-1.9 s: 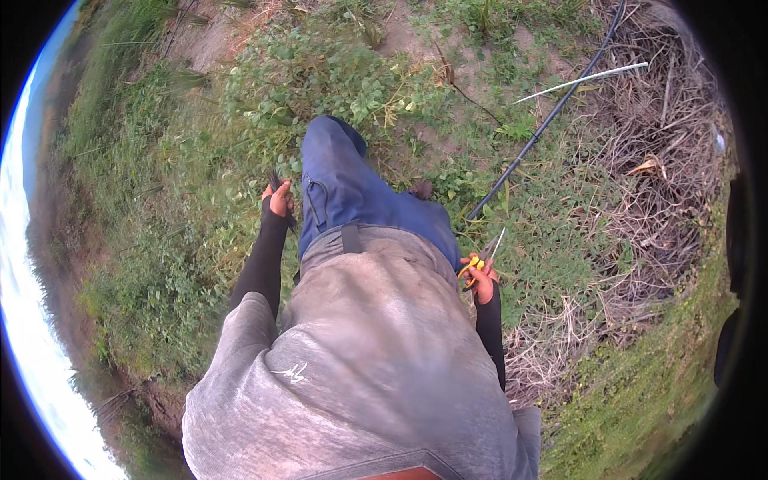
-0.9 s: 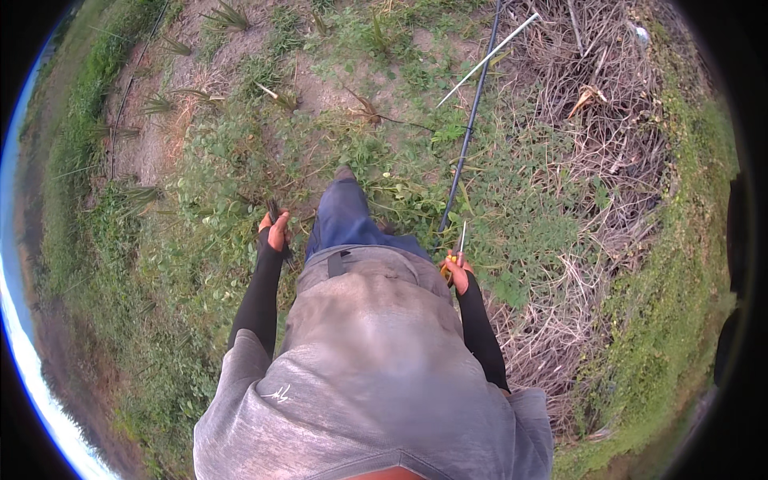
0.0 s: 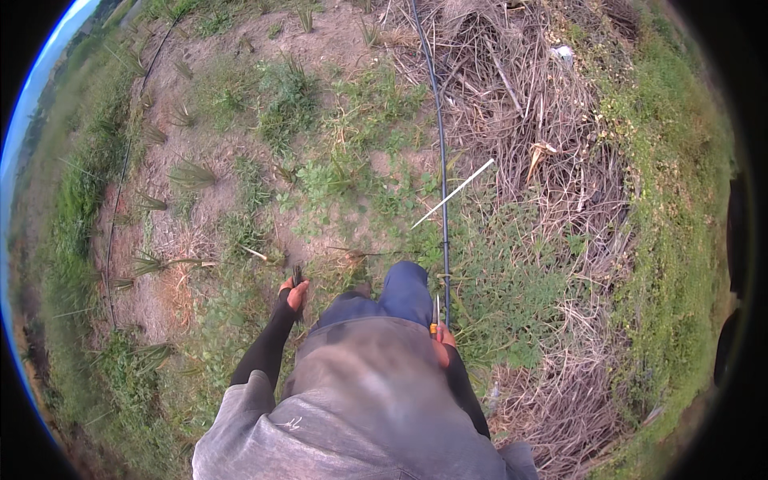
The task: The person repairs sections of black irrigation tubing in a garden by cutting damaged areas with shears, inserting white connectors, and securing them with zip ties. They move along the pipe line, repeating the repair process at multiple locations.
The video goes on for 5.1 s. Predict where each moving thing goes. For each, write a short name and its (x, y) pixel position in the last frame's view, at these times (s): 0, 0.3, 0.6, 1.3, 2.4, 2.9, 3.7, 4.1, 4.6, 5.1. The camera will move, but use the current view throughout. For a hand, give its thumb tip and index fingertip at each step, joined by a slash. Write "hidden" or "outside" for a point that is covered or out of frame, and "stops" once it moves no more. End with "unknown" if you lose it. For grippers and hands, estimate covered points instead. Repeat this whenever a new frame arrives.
yellow-handled pliers: (433, 329) (434, 298) hidden hidden hidden hidden hidden hidden hidden hidden
red-handled scissors: (439, 322) (434, 289) hidden hidden (383, 132) (352, 175) (412, 122) (398, 114) (385, 181) (375, 233)
black rubber strips: (296, 280) (304, 254) (328, 179) hidden (436, 72) hidden hidden hidden (435, 151) (398, 213)
left hand: (307, 284)/(306, 283) (313, 259)/(311, 258) (341, 184)/(339, 185) (413, 106)/(404, 105) (418, 72)/(421, 83) (394, 92)/(399, 98) (461, 101)/(458, 108) (461, 105)/(454, 111) (429, 140)/(430, 142) (391, 209)/(394, 212)
right hand: (434, 327)/(435, 323) (435, 311)/(435, 288) (444, 265)/(447, 259) (445, 212)/(447, 214) (377, 134)/(381, 142) (341, 161)/(346, 168) (404, 112)/(402, 126) (398, 101)/(393, 111) (389, 165)/(384, 176) (372, 225)/(372, 234)

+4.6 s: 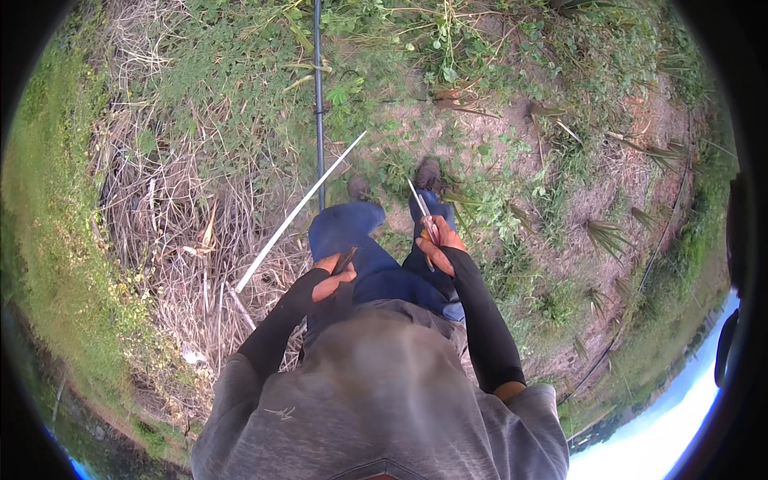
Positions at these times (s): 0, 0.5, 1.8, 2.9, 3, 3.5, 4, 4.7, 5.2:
red-handled scissors: (426, 216) (419, 130) (357, 117) (327, 131) (325, 131) (321, 136) (321, 135) (319, 136) (328, 132)
black rubber strips: (344, 262) (389, 157) hidden hidden hidden hidden hidden hidden hidden
left hand: (353, 280)/(351, 276) (398, 163)/(394, 158) (291, 175)/(302, 169) (329, 132)/(334, 129) (332, 132)/(337, 129) (338, 130)/(337, 133) stops
right hand: (419, 242)/(426, 222) (423, 142)/(423, 130) (361, 119)/(358, 118) (330, 131)/(326, 126) (328, 131)/(325, 126) (324, 136)/(320, 131) (324, 135)/(321, 132) (324, 135)/(319, 134) (326, 131)/(328, 126)

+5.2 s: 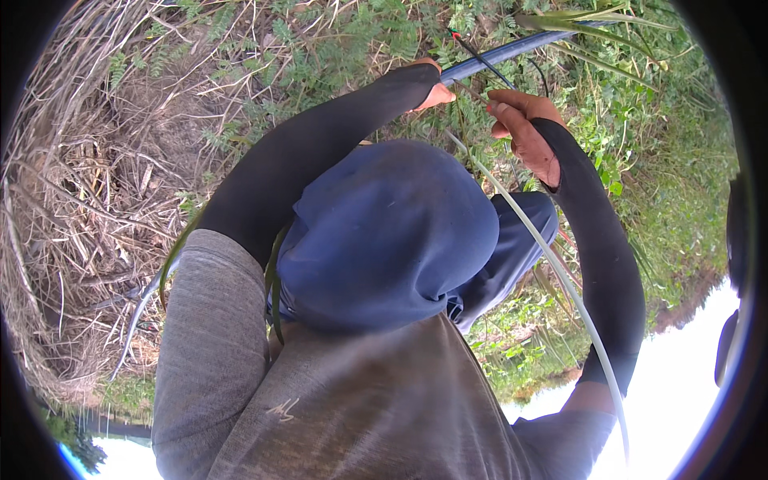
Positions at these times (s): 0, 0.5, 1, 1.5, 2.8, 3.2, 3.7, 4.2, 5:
red-handled scissors: (486, 104) (456, 93) (447, 75) (455, 66) (490, 80) (535, 100) (538, 110) (456, 74) (460, 79)
left hand: (457, 98)/(434, 99) (451, 98)/(429, 89) (443, 96)/(427, 91) (445, 98)/(430, 88) (443, 99)/(431, 88) (451, 98)/(431, 97) (452, 99)/(428, 96) (451, 100)/(427, 97) (440, 98)/(425, 88)
right hand: (501, 108)/(491, 94) (494, 114)/(486, 97) (487, 114)/(476, 98) (488, 121)/(479, 99) (493, 105)/(480, 101) (509, 140)/(504, 120) (500, 126)/(495, 104) (495, 121)/(481, 98) (489, 100)/(482, 98)

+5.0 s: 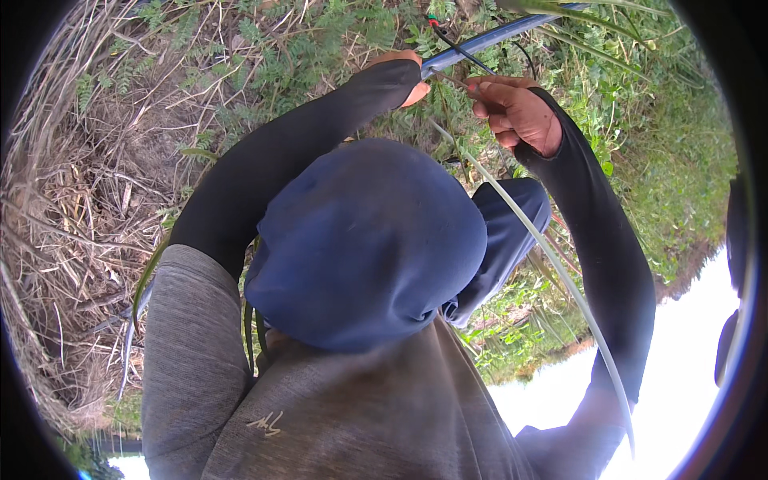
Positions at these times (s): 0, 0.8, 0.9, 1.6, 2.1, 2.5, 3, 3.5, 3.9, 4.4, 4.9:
yellow-handled pliers: hidden hidden hidden hidden hidden hidden (453, 155) (557, 171) (538, 101) (521, 103) (510, 102)
red-handled scissors: (466, 88) (506, 170) (479, 185) (455, 183) stops
black irrigation pipe: (444, 58) (425, 39) (460, 56) (487, 28) (536, 25) (540, 36) (486, 50) (541, 35) (576, 36) (569, 38) (572, 41)
green and red sprinkler with thin black tube: (476, 61) (477, 58) (507, 82) (509, 66) (551, 84) (559, 96) (535, 102) (547, 102) (579, 98) (576, 104) (579, 110)
left hand: (422, 87)/(406, 77) (416, 77)/(391, 75) (447, 90)/(423, 83) (457, 33)/(459, 28) (552, 69)/(521, 69) (536, 70)/(527, 74) (462, 23)/(481, 35) (524, 32)/(533, 45) (562, 29)/(574, 47) (560, 39)/(566, 54) (564, 47)/(571, 65)
right hand: (476, 88)/(468, 86) (486, 170)/(486, 151) (467, 182)/(466, 172) (483, 154)/(493, 141) (621, 120)/(610, 117) (556, 115)/(549, 111) (482, 169)/(484, 171) (571, 219)/(564, 177) (595, 177)/(559, 116) (557, 184)/(528, 112) (515, 160)/(502, 116)

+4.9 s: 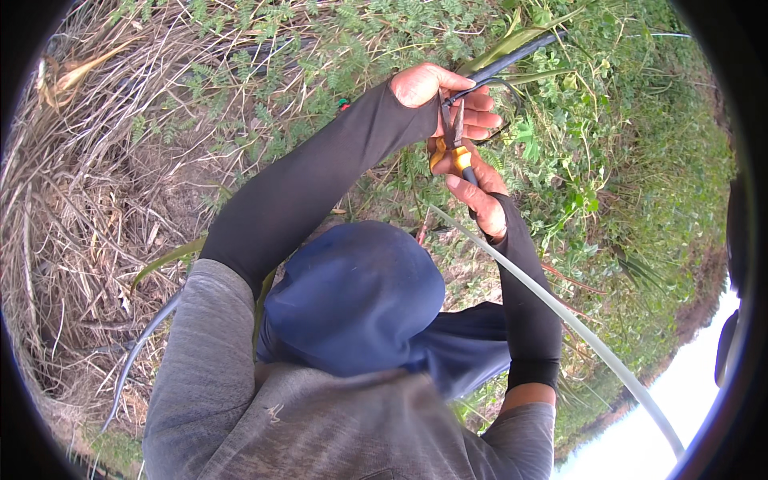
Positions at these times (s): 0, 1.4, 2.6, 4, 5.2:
yellow-handled pliers: (454, 149) (457, 159) (427, 154) (434, 161) (454, 209)
black irrigation pipe: (479, 76) (464, 81) (396, 123) (402, 122) (405, 121)
green and red sprinkler with thin black tube: (499, 130) (505, 126) (475, 146) (466, 141) (441, 131)
left hand: (471, 83)/(487, 97) (454, 83)/(470, 98) (389, 142)/(392, 143) (409, 142)/(391, 152) (390, 84)/(394, 88)
right hand: (451, 186)/(439, 156) (441, 186)/(443, 148) (434, 172)/(435, 150) (443, 176)/(446, 147) (456, 216)/(462, 193)

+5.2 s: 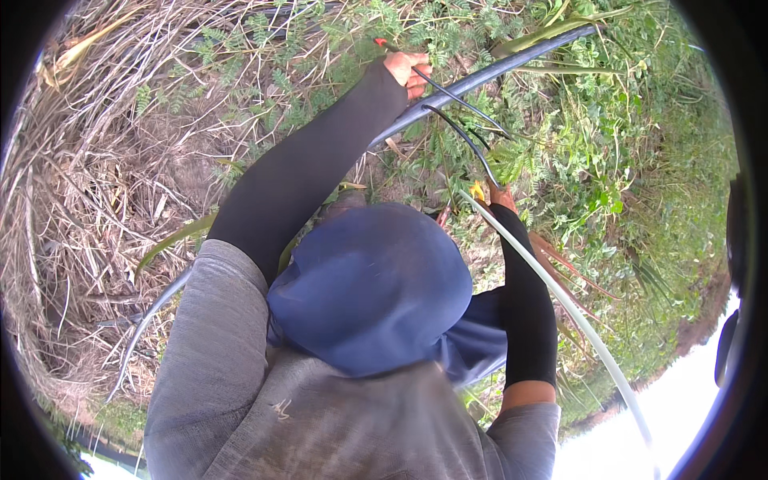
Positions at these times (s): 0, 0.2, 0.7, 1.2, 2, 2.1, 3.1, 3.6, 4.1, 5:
black irrigation pipe: (442, 97) (442, 97) (442, 97) (442, 97) (442, 97) (442, 97) (442, 97) (442, 97) (442, 97) (421, 105)
green and red sprinkler with thin black tube: (474, 110) (491, 103) (670, 148) (728, 236) hidden hidden hidden (589, 311) (253, 293) (253, 293)
white support rod: (571, 308) (571, 308) (571, 308) (571, 308) hidden hidden hidden outside (133, 109) (133, 109)
left hand: (422, 55)/(425, 60) (473, 20)/(485, 26) (634, 155)/(635, 144) (709, 259)/(725, 214) unknown

